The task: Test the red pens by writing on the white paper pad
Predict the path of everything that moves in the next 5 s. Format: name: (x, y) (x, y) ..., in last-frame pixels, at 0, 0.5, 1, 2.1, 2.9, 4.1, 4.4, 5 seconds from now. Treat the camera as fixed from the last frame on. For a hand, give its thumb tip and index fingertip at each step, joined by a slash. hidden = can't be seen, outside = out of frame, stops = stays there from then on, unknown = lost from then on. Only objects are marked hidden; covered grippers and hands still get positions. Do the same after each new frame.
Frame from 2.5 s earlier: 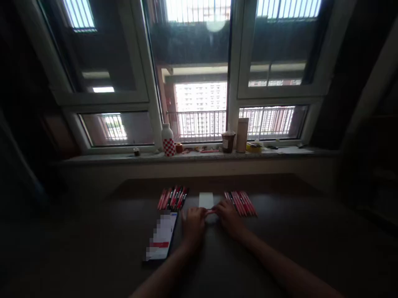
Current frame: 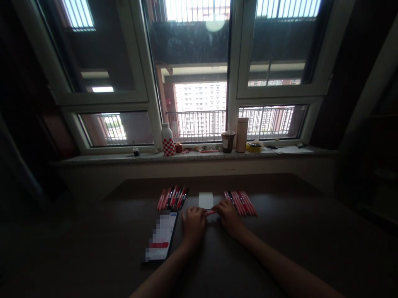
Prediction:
right hand: (218, 210)/(212, 210) (219, 211)/(211, 209) (218, 211)/(212, 210) (213, 213)/(212, 213) (213, 213)/(214, 213) (213, 212)/(211, 209) (213, 212)/(214, 209) (220, 200)/(219, 203)

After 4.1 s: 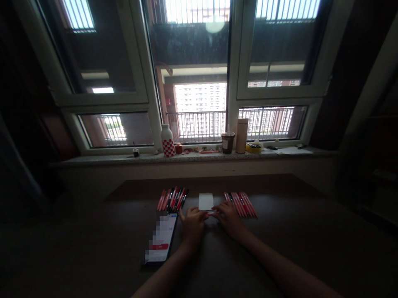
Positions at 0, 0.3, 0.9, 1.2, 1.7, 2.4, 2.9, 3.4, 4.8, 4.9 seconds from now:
red pen: (211, 214) (213, 213) (213, 209) (223, 213) (223, 216) (223, 214) (223, 215) (223, 207) stops
white paper pad: (206, 201) (206, 201) (206, 201) (206, 201) (206, 201) (206, 201) (206, 202) (207, 207) (216, 222) (216, 222)
right hand: (213, 213)/(211, 211) (214, 213)/(215, 211) (220, 202)/(219, 204) (232, 194)/(229, 202) (235, 196)/(233, 204) (236, 194)/(232, 204) (236, 195)/(232, 204) (223, 202)/(227, 197) (218, 208)/(217, 207) (218, 209)/(217, 210)

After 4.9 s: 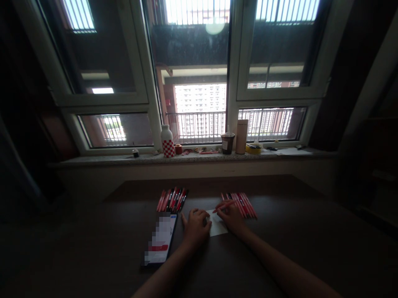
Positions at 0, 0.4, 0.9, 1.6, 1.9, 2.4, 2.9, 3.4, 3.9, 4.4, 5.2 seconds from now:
white paper pad: (216, 223) (216, 223) (216, 223) (216, 223) (216, 223) (216, 223) (216, 223) (209, 215) (204, 210) stops
right hand: (218, 210)/(216, 211) (218, 211)/(215, 212) (218, 211)/(216, 212) (218, 210)/(218, 210) (219, 209)/(218, 210) (220, 209)/(219, 210) (221, 208)/(220, 210) (222, 203)/(221, 202) (218, 208)/(225, 188) (218, 212)/(227, 189) (218, 208)/(220, 196)

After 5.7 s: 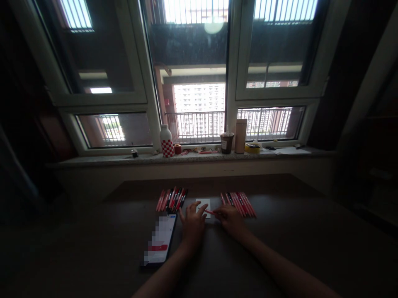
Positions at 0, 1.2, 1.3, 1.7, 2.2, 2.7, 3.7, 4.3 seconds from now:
red pen: (214, 214) (214, 218) (214, 218) (214, 218) (212, 218) (214, 207) (224, 201) (226, 200)
left hand: (203, 214)/(208, 206) (199, 215)/(205, 214) (199, 215)/(205, 215) (199, 215)/(205, 215) (198, 215)/(203, 214) (198, 215)/(201, 201) (205, 218)/(206, 213) (205, 218)/(206, 213)
right hand: (217, 215)/(213, 214) (229, 208)/(227, 209) (229, 208)/(227, 208) (229, 207)/(228, 208) (219, 217)/(216, 215) (222, 213)/(220, 213) (225, 208)/(226, 207) (229, 207)/(228, 206)

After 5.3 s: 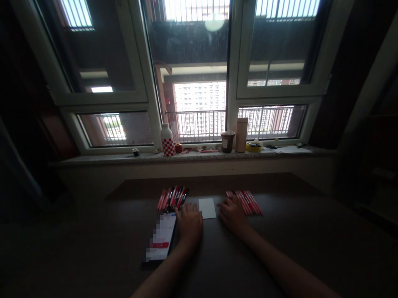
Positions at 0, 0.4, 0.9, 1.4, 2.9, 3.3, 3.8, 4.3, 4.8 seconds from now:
white paper pad: (207, 208) (207, 208) (208, 208) (207, 206) (206, 203) (206, 202) stops
black pen: (185, 197) (185, 196) (187, 198) (192, 198) (202, 199) (206, 203) (209, 207) (216, 203) (215, 205)
left hand: (199, 212)/(196, 204) (201, 210)/(189, 202) (200, 211)/(190, 203) (199, 211)/(192, 203) (197, 208)/(201, 203) (197, 207)/(201, 205) (201, 209)/(204, 205) (208, 214)/(207, 212) (208, 214)/(207, 208)
right hand: (222, 210)/(218, 206) (215, 217)/(211, 216) (216, 216)/(212, 215) (215, 215)/(211, 210) (215, 216)/(210, 209) (219, 210)/(213, 199) (218, 208)/(215, 206) (226, 205)/(222, 203) (225, 206)/(221, 204)

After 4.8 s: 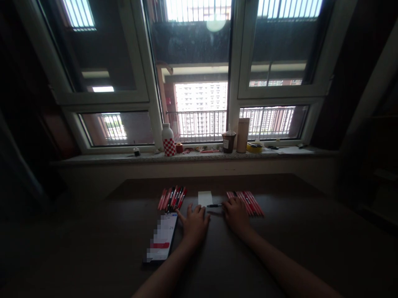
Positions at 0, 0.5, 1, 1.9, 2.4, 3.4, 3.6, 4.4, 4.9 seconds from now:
left hand: (208, 215)/(207, 208) (204, 213)/(205, 206) (205, 213)/(207, 212) (204, 213)/(206, 215) (203, 213)/(205, 210) (201, 213)/(204, 211) (202, 211)/(203, 210) stops

